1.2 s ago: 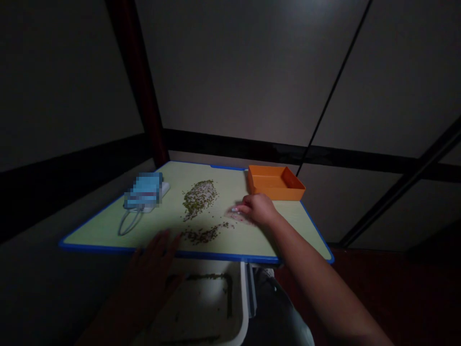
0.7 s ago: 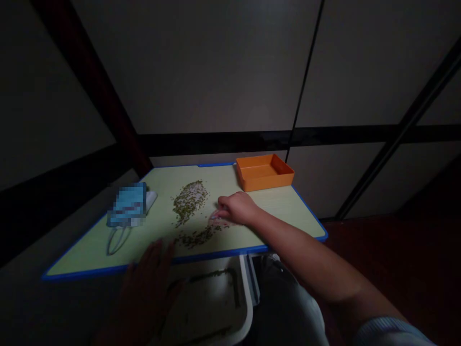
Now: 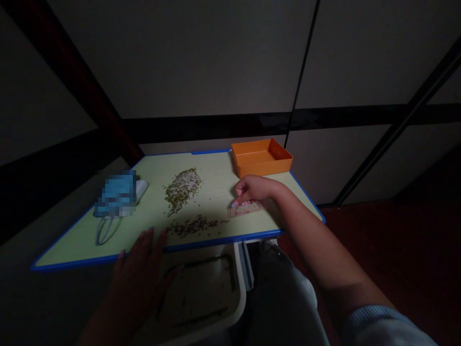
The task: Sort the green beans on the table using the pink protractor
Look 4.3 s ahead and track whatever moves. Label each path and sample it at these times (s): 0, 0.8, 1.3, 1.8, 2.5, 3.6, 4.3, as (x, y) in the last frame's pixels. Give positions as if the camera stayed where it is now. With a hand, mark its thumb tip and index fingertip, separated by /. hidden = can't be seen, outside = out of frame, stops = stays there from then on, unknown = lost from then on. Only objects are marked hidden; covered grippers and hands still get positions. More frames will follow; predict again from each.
right hand: (232, 208)/(244, 201) (232, 210)/(242, 204) (230, 209)/(241, 202) (230, 210)/(241, 204) (231, 212)/(241, 206) (227, 216)/(240, 207) (233, 210)/(245, 203)

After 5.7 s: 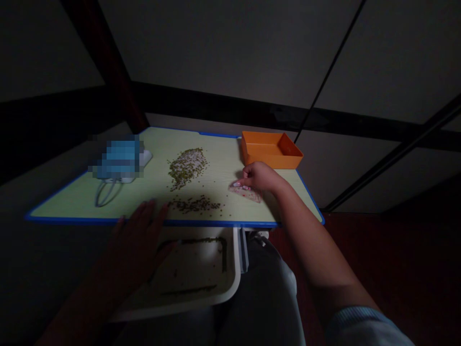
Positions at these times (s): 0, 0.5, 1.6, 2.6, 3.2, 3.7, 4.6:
pink translucent protractor: (246, 191) (243, 200) (244, 200) (246, 204) (243, 204) stops
right hand: (235, 184)/(246, 184) (226, 196)/(243, 192) (229, 197)/(245, 193) (231, 202)/(247, 194) (228, 203)/(245, 196) stops

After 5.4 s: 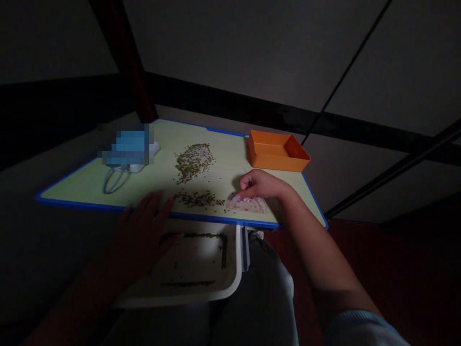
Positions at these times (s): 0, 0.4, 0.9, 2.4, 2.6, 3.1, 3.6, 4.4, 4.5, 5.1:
right hand: (233, 200)/(249, 195) (232, 203)/(247, 197) (228, 200)/(246, 194) (240, 193)/(256, 190) (235, 198)/(253, 193) (228, 197)/(248, 193) (229, 191)/(246, 192) (239, 188)/(255, 190) (239, 188)/(255, 189) (236, 189)/(252, 193)

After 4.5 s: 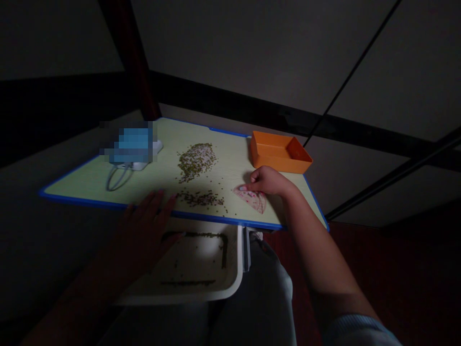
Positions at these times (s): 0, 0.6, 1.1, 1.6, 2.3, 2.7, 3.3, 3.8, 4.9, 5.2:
pink translucent protractor: (251, 197) (248, 198) (255, 199) (252, 198) (257, 182) (253, 178) (217, 173) (220, 184) (247, 199) (255, 203)
right hand: (241, 188)/(257, 190) (238, 189)/(254, 193) (245, 189)/(259, 193) (242, 190)/(256, 192) (253, 173)/(263, 175) (248, 170)/(258, 172) (212, 166)/(222, 166) (212, 182)/(223, 179) (236, 193)/(248, 190) (241, 200)/(253, 196)

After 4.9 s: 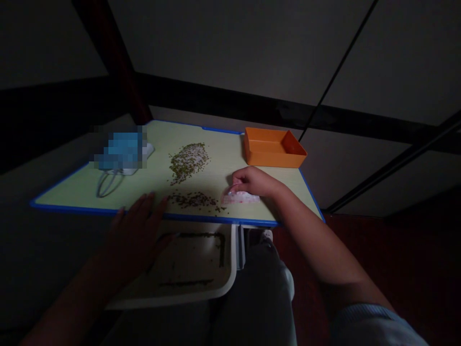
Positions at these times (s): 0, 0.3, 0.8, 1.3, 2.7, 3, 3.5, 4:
right hand: (228, 192)/(241, 189) (232, 199)/(245, 194) (234, 194)/(248, 192) (231, 193)/(245, 191) (229, 196)/(244, 195) (229, 196)/(244, 195) (228, 188)/(238, 190) (222, 186)/(230, 187)

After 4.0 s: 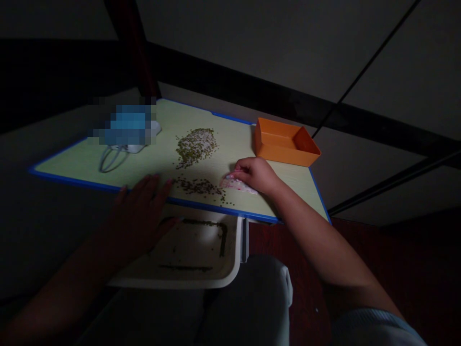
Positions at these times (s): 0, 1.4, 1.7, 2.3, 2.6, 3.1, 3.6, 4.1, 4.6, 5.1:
pink translucent protractor: (238, 185) (244, 192) (243, 194) (240, 200) (238, 203) (241, 200) (255, 182) (240, 198) (249, 181) (241, 183)
right hand: (229, 176)/(237, 178) (233, 186)/(245, 186) (231, 187)/(244, 187) (229, 191)/(244, 190) (226, 193)/(241, 192) (226, 193)/(243, 192) (243, 172)/(258, 175) (224, 192)/(241, 190) (238, 171)/(253, 175) (244, 176)/(247, 185)

